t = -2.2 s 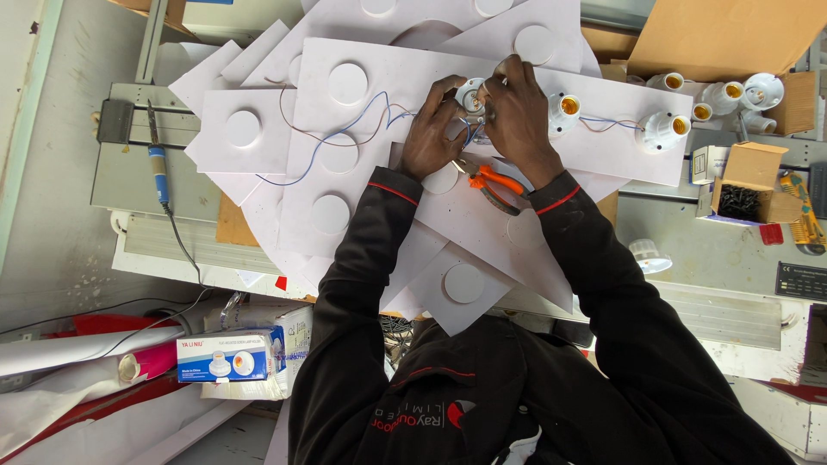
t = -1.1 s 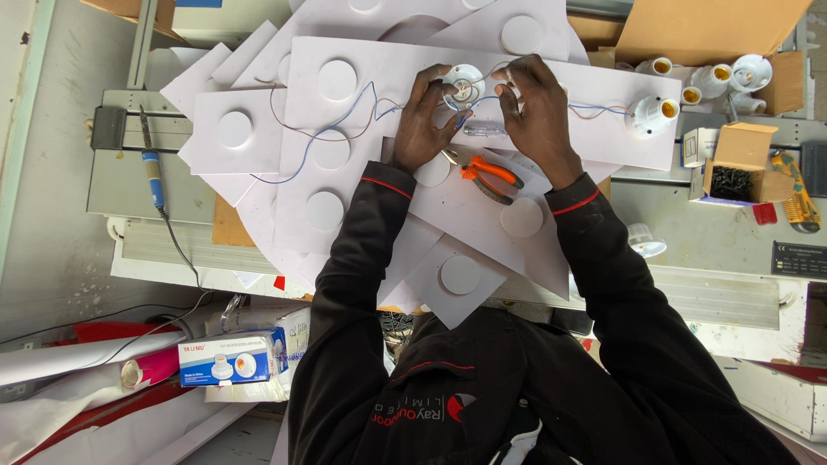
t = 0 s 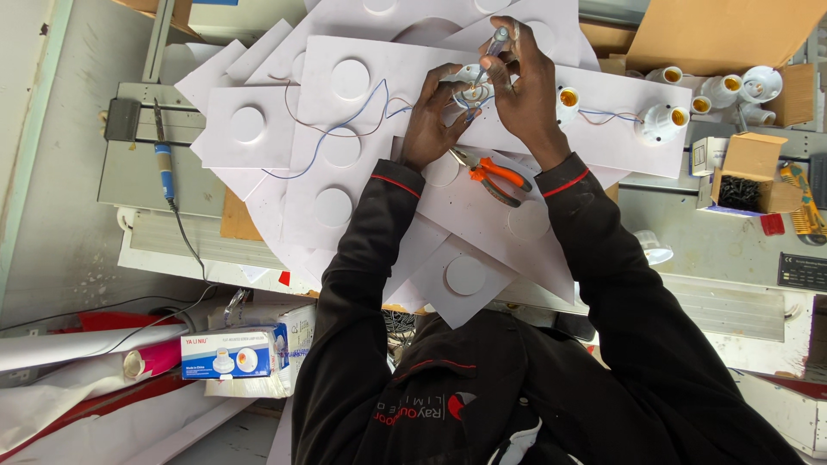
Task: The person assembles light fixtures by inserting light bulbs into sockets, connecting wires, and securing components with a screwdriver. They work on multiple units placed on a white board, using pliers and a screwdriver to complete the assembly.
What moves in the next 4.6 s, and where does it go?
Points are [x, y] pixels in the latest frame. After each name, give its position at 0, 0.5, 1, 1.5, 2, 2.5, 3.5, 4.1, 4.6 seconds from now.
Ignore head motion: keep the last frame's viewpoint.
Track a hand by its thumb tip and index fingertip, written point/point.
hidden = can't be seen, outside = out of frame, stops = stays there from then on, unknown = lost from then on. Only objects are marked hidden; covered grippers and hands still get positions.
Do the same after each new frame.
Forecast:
clear-handled tester screwdriver: [491, 54] [492, 55] [487, 58] [484, 57] [483, 55] [487, 53] [485, 46] [487, 53] [510, 50]
right hand: [484, 58]/[494, 22] [484, 58]/[494, 27] [475, 62]/[489, 38] [467, 61]/[479, 26] [475, 59]/[472, 16] [477, 50]/[474, 16] [483, 46]/[473, 5] [491, 46]/[481, 11] [503, 44]/[518, 5]

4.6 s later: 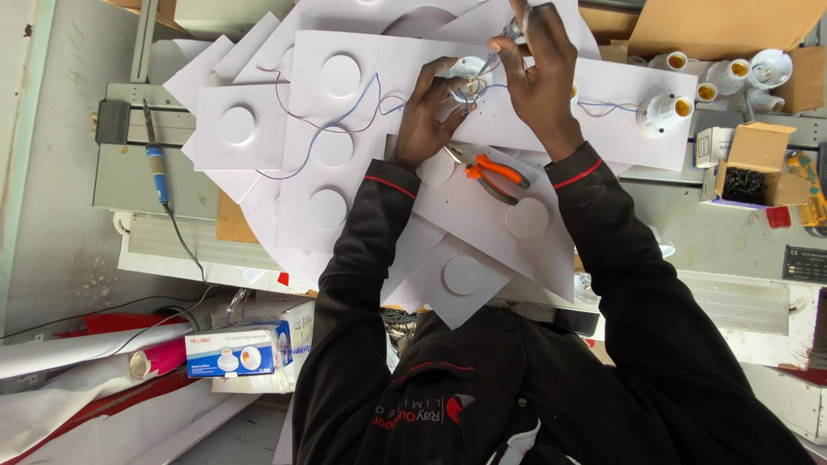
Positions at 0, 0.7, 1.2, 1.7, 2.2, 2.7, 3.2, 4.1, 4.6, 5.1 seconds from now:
clear-handled tester screwdriver: [503, 43] [495, 48] [495, 47] [488, 53] [480, 56] [479, 56] [483, 49] [484, 52] [502, 43] [493, 99]
right hand: [496, 37]/outside [485, 46]/[494, 9] [482, 43]/[495, 8] [474, 51]/[484, 21] [461, 55]/[468, 25] [465, 60]/[471, 21] [486, 51]/[478, 5] [471, 58]/[472, 10] [499, 33]/[497, 10] [477, 106]/[458, 108]

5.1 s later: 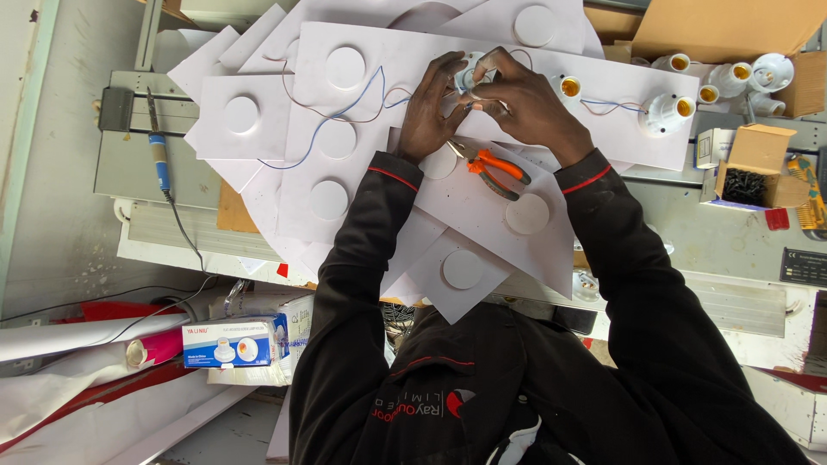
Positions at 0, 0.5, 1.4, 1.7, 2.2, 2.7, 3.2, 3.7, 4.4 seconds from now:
white lamp holder: [470, 79] [480, 80] [482, 85] stops
clear-handled tester screwdriver: [498, 93] [508, 88] [507, 82] [504, 94] [520, 81] [530, 82] [521, 89] [526, 78] [534, 78]
long brown wire: [314, 111] [314, 111] [324, 114] [324, 114] [333, 107] stops
left hand: [472, 98]/[468, 64] [480, 103]/[476, 70] [470, 79]/[464, 89] [468, 101]/[467, 108] [501, 124]/[483, 53] [479, 110]/[487, 70] [485, 112]/[489, 70] [473, 113]/[484, 90] [478, 111]/[476, 73]
right hand: [481, 99]/[462, 102] [481, 66]/[475, 67] [477, 80]/[476, 85] [471, 100]/[475, 102] [485, 82]/[489, 83] [501, 74]/[503, 81] [517, 101]/[502, 91] [501, 70]/[503, 80] [512, 67]/[517, 72]

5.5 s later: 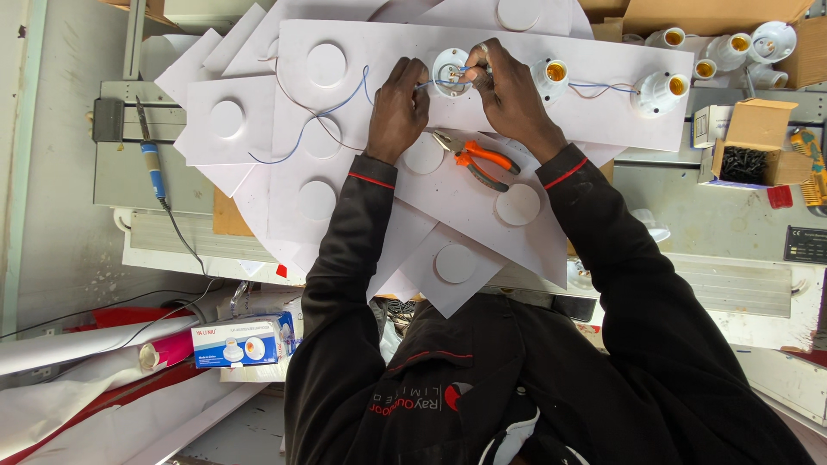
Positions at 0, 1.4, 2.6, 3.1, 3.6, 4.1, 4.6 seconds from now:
white lamp holder: [452, 72] [446, 92] [439, 95] [437, 98] [447, 95] [449, 94] [455, 96]
clear-handled tester screwdriver: [488, 74] [466, 76] [467, 95] [464, 100] [480, 80] hidden hidden
long brown wire: [311, 112] [311, 112] [306, 120] [307, 121] [304, 123] [305, 129] [300, 130]
left hand: [415, 93]/[422, 83] [399, 114]/[398, 104] [444, 110]/[445, 113] [424, 110]/[425, 113] [437, 106]/[438, 107] [438, 103]/[444, 104] [441, 108]/[447, 108]
right hand: [470, 67]/[475, 69] [457, 76]/[462, 77] [452, 93]/[455, 93] [469, 100]/[455, 99] [487, 98]/[466, 92] [480, 100]/[472, 103] [486, 109]/[473, 106]

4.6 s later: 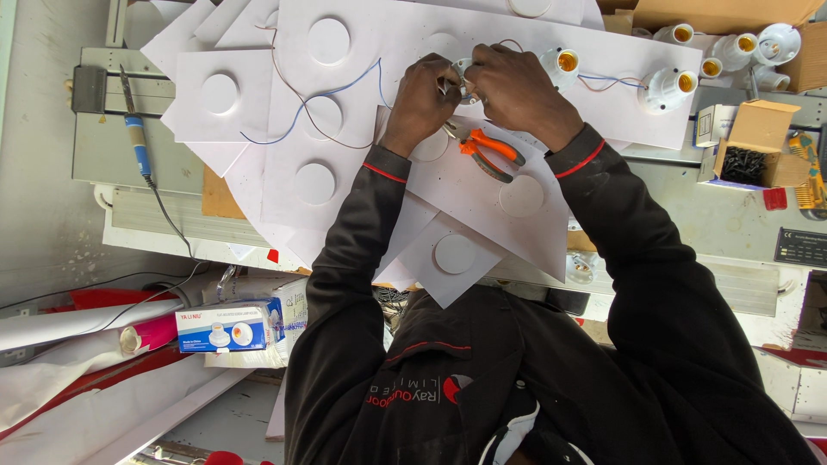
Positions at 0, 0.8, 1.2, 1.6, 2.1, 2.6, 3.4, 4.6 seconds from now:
clear-handled tester screwdriver: hidden hidden hidden hidden [512, 73] [492, 76] [472, 83] [471, 80]
left hand: [450, 92]/[457, 92] [456, 94]/[458, 91] [461, 97]/[462, 91] [470, 95]/[465, 72] [460, 101]/[471, 76] [456, 107]/[465, 88] [460, 107]/[475, 86] [465, 100]/[475, 79]
right hand: [496, 96]/[483, 92] [486, 92]/[484, 90] [487, 91]/[486, 93] [491, 91]/[481, 81] [515, 49]/[511, 32] [497, 73]/[474, 62] [499, 102]/[456, 99] [492, 94]/[458, 61]

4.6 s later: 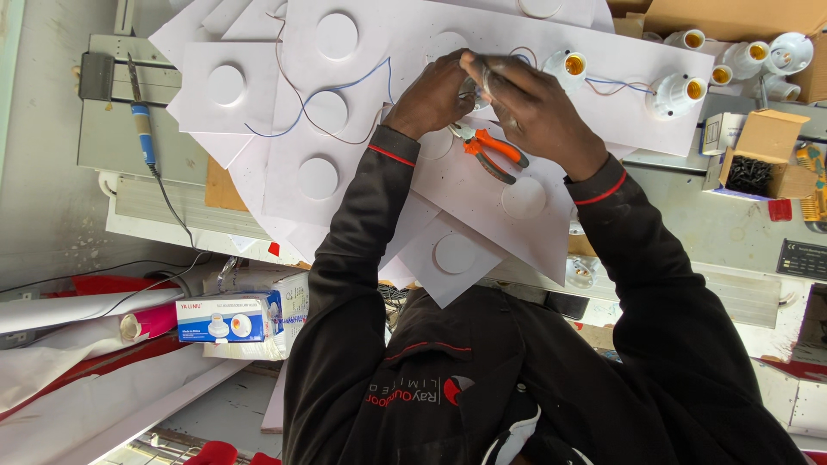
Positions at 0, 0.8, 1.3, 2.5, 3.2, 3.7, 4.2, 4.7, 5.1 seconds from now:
clear-handled tester screwdriver: [479, 78] [491, 75] [485, 72] [488, 74] [486, 72] [486, 66] [484, 69] [491, 70] [508, 65]
right hand: [500, 92]/[467, 59] [480, 85]/[481, 51] [493, 82]/[477, 34] [502, 82]/[478, 43] [474, 74]/[477, 41] [486, 72]/[477, 37] [477, 73]/[476, 30] [496, 73]/[491, 40] [488, 66]/[509, 49]

